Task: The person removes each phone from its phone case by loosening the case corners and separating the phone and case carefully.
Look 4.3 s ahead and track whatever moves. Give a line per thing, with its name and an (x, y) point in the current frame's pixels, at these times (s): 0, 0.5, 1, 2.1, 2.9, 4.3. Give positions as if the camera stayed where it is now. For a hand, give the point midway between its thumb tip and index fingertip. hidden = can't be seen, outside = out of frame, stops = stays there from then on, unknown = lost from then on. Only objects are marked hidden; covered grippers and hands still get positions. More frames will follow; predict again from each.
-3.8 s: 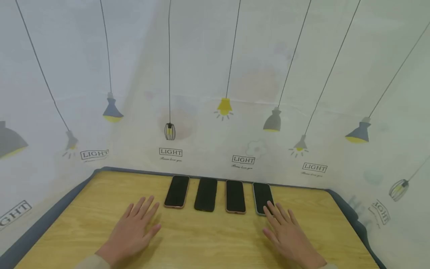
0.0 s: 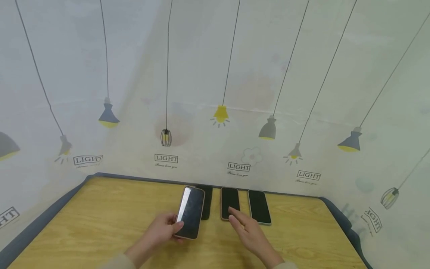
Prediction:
smartphone with black screen: (190, 212) (204, 228) (208, 236) (210, 237) (210, 236) (209, 233)
pink phone case: (190, 213) (204, 228) (208, 237) (210, 237) (210, 236) (209, 233)
left hand: (186, 220) (198, 235) (202, 243) (207, 241) (207, 240) (205, 237)

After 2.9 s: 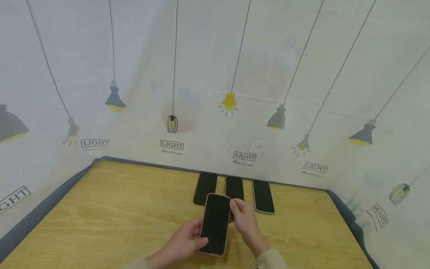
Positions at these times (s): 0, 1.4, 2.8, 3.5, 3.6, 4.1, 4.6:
smartphone with black screen: (215, 224) (214, 221) (210, 206) (213, 205) (213, 206) (212, 207) (209, 202)
pink phone case: (215, 224) (214, 221) (210, 206) (212, 205) (212, 206) (211, 206) (209, 202)
left hand: (212, 228) (210, 225) (205, 210) stops
right hand: (228, 201) (226, 199) (217, 216) (219, 215) (219, 215) (218, 214) (223, 220)

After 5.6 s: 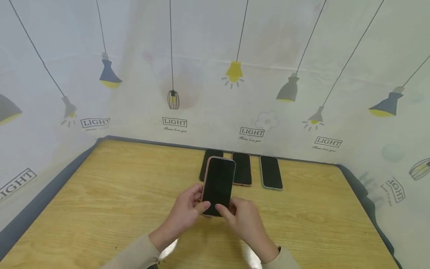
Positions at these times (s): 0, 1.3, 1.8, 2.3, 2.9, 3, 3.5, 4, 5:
smartphone with black screen: (219, 187) (220, 186) (225, 186) (226, 187) (228, 189) (229, 190) (230, 193) (229, 197) (218, 204)
pink phone case: (217, 187) (214, 185) (206, 185) (204, 183) (198, 179) (197, 178) (194, 173) (193, 168) (194, 167)
left hand: (212, 194) (211, 193) (208, 193) (202, 190) (195, 187) (194, 185) (191, 179) (190, 175) (191, 174)
right hand: (223, 207) (226, 204) (229, 200) (230, 202) (232, 205) (233, 205) (234, 207) (233, 211) (224, 216)

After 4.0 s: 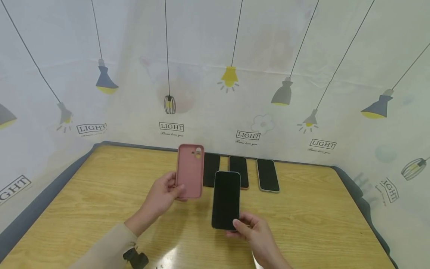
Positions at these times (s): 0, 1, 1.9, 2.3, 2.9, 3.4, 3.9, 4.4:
smartphone with black screen: (226, 200) (215, 207) (204, 212) stops
pink phone case: (190, 171) (191, 170) (190, 170) (189, 170) (186, 171) (185, 168) (184, 165) (182, 166)
left hand: (187, 178) (188, 178) (188, 177) (187, 177) (184, 176) (182, 173) (181, 170) (179, 169)
right hand: (230, 214) (222, 219) (212, 224) (213, 228) (225, 215) (234, 201) (236, 194) (234, 190)

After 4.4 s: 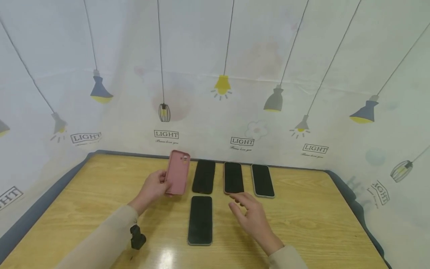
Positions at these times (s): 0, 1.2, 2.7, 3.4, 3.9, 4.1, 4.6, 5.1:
left hand: (174, 176) (172, 181) (199, 175) (205, 179) (206, 178) (205, 177) (207, 181) (202, 176)

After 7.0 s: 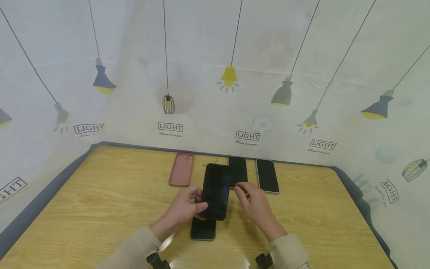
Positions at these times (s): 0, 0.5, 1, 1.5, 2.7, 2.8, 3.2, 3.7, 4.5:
smartphone in black case: (215, 192) (220, 197) (222, 200) (224, 201) (222, 202) (223, 201) (223, 202) (224, 202) (220, 192)
left hand: (207, 199) (211, 204) (214, 206) (220, 209) (218, 209) (218, 209) (218, 210) (219, 210) (214, 200)
right hand: (235, 185) (235, 176) (234, 177) (236, 177) (236, 178) (236, 178) (236, 177) (236, 178) (225, 197)

